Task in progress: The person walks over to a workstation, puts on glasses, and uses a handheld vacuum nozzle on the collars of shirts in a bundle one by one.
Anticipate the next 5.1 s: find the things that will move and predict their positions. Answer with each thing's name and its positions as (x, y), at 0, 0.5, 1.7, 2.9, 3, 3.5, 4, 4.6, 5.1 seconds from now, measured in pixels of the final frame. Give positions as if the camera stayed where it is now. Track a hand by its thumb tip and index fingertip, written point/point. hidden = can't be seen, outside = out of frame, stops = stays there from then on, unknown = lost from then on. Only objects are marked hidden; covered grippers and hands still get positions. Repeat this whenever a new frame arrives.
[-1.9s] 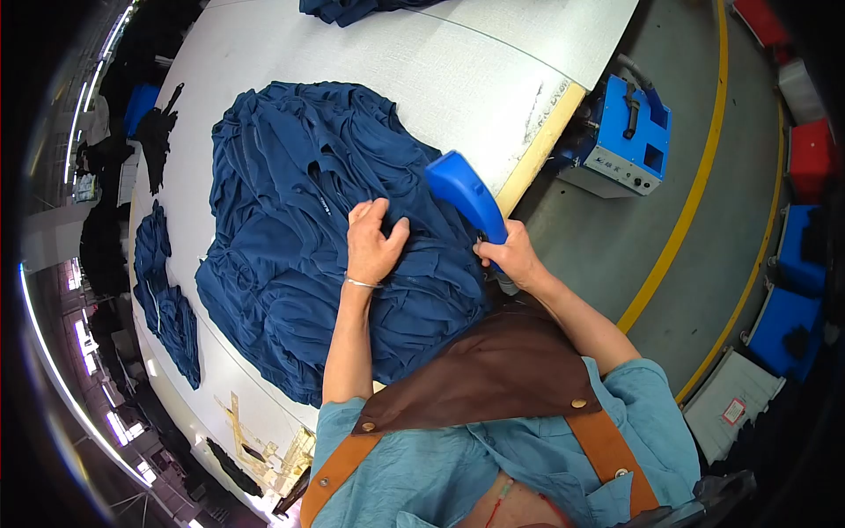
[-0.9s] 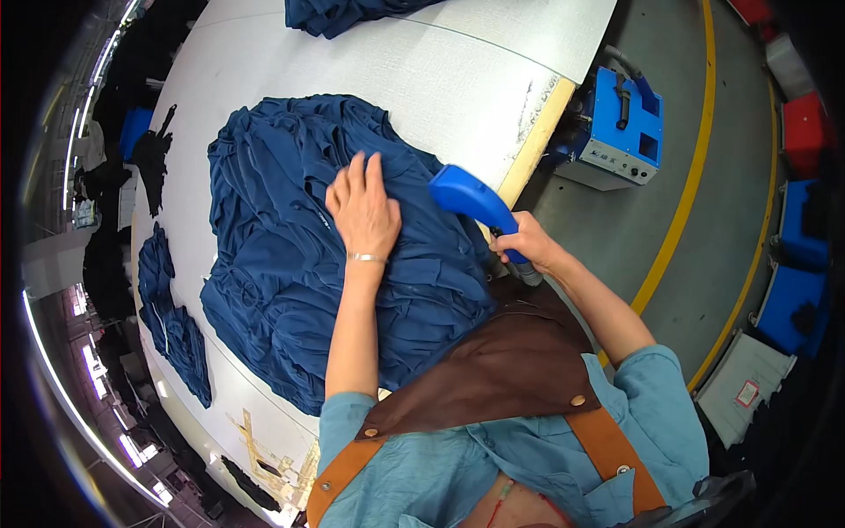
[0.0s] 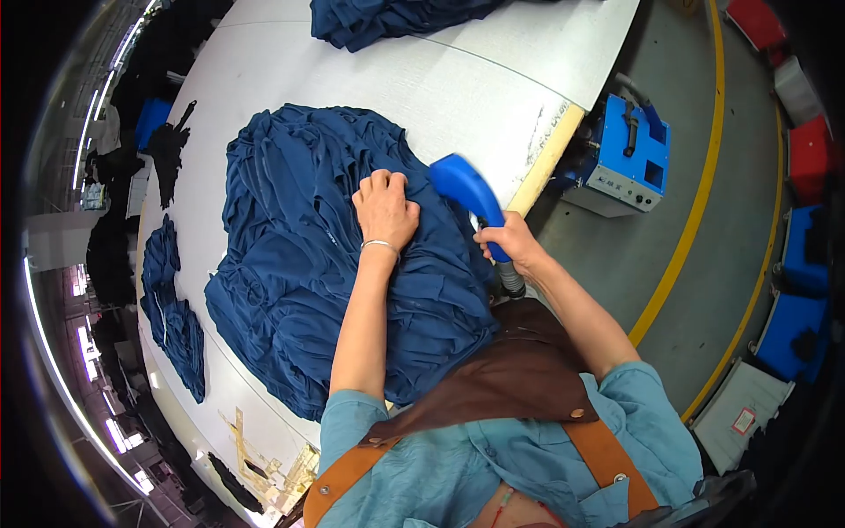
blue handheld vacuum nozzle: (473, 195) (468, 225) (486, 242) (477, 209) (481, 206) (484, 208) (487, 209) (450, 213) (488, 205)
bundle of navy blue shirts: (343, 255) (345, 258) (363, 254) (349, 248) (348, 249) (347, 248) (347, 249) (348, 254) (346, 256)
left hand: (401, 197)/(398, 184) (403, 231)/(402, 222) (430, 241)/(424, 236) (398, 253)/(391, 256) (408, 235)/(401, 239) (378, 240)/(371, 237) (381, 247)/(375, 245) (395, 227)/(394, 218) (391, 230)/(387, 224)
right hand: (478, 240)/(479, 237) (485, 261)/(485, 255) (504, 281)/(500, 275) (483, 253)/(483, 248) (485, 254)/(484, 249) unknown

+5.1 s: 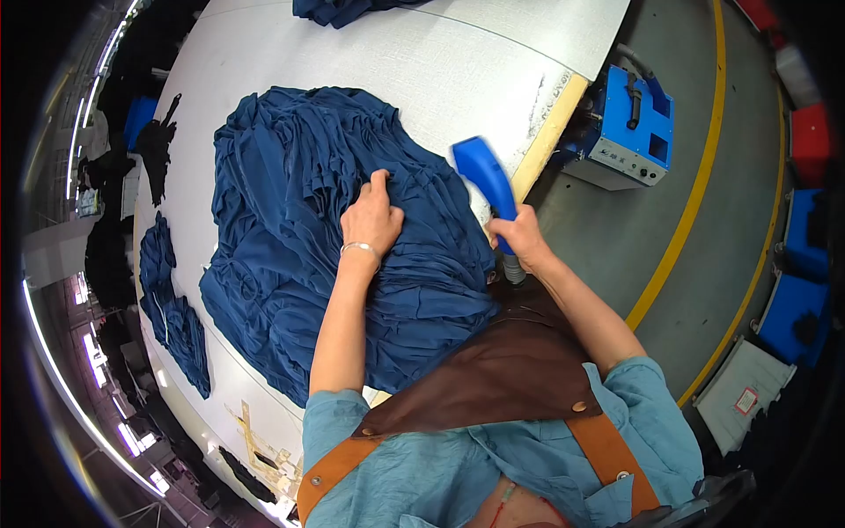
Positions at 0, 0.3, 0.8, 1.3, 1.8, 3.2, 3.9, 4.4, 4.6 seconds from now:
blue handheld vacuum nozzle: (490, 181) (463, 188) (447, 196) (463, 211) (456, 204) (459, 229) (464, 221) (438, 233) (435, 233)
bundle of navy blue shirts: (339, 242) (341, 242) (335, 243) (336, 242) (338, 249) (329, 253) (330, 258) (326, 259) (321, 259)
left hand: (387, 211)/(382, 205) (392, 202)/(390, 196) (380, 212)/(376, 209) (383, 201)/(382, 191) (390, 218)/(387, 212) (386, 262)/(378, 266) (391, 233)/(391, 227) (383, 233)/(386, 215) (374, 246)/(378, 225)
right hand: (489, 230)/(492, 227) (474, 238)/(477, 235) (460, 249)/(463, 245) (487, 247)/(488, 241) (466, 255)/(470, 252) (477, 275)/(479, 270) (472, 272)/(473, 268) (462, 275)/(461, 271) (461, 276)/(460, 271)

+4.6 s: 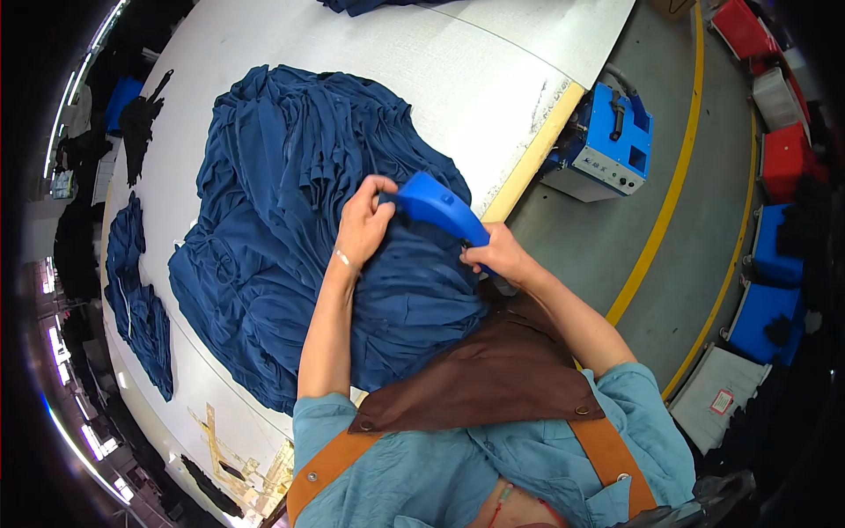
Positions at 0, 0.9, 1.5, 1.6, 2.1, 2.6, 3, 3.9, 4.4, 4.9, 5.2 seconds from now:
blue handheld vacuum nozzle: (445, 210) (449, 174) (454, 168) (473, 178) (481, 181) (484, 180) (466, 191) (492, 182) (464, 201) (487, 188) (477, 192)
left hand: (383, 217)/(389, 196) (385, 196)/(388, 186) (384, 203)/(382, 192) (384, 189)/(382, 177) (402, 226)/(393, 230) (388, 208)/(379, 204) (394, 212)/(392, 206) (393, 198)/(391, 192) (411, 210)/(406, 207) (390, 201)/(387, 193) (401, 194)/(405, 176)
right hand: (469, 253)/(468, 249) (466, 225)/(470, 220) (470, 220)/(470, 218) (491, 215)/(493, 212) (494, 229)/(493, 224) (494, 230)/(495, 225) (482, 241)/(485, 238) (492, 234)/(496, 232) (480, 251)/(483, 247) (496, 234)/(497, 231) (487, 239)/(489, 237)

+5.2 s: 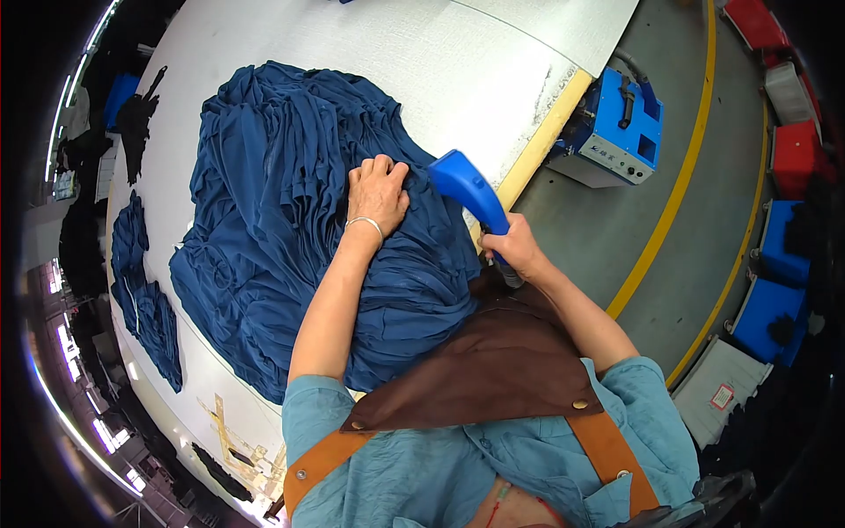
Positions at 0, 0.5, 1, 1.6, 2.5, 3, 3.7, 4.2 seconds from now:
blue handheld vacuum nozzle: (473, 191) (485, 189) (475, 186) (470, 207) (473, 183) (473, 187) (452, 209) (461, 195)
left hand: (394, 194)/(397, 175) (404, 208)/(402, 200) (401, 198)/(391, 197) (409, 211)/(408, 204) (390, 210)/(386, 201) (404, 206)/(400, 201) (400, 210)/(402, 206) (398, 201)/(392, 204)

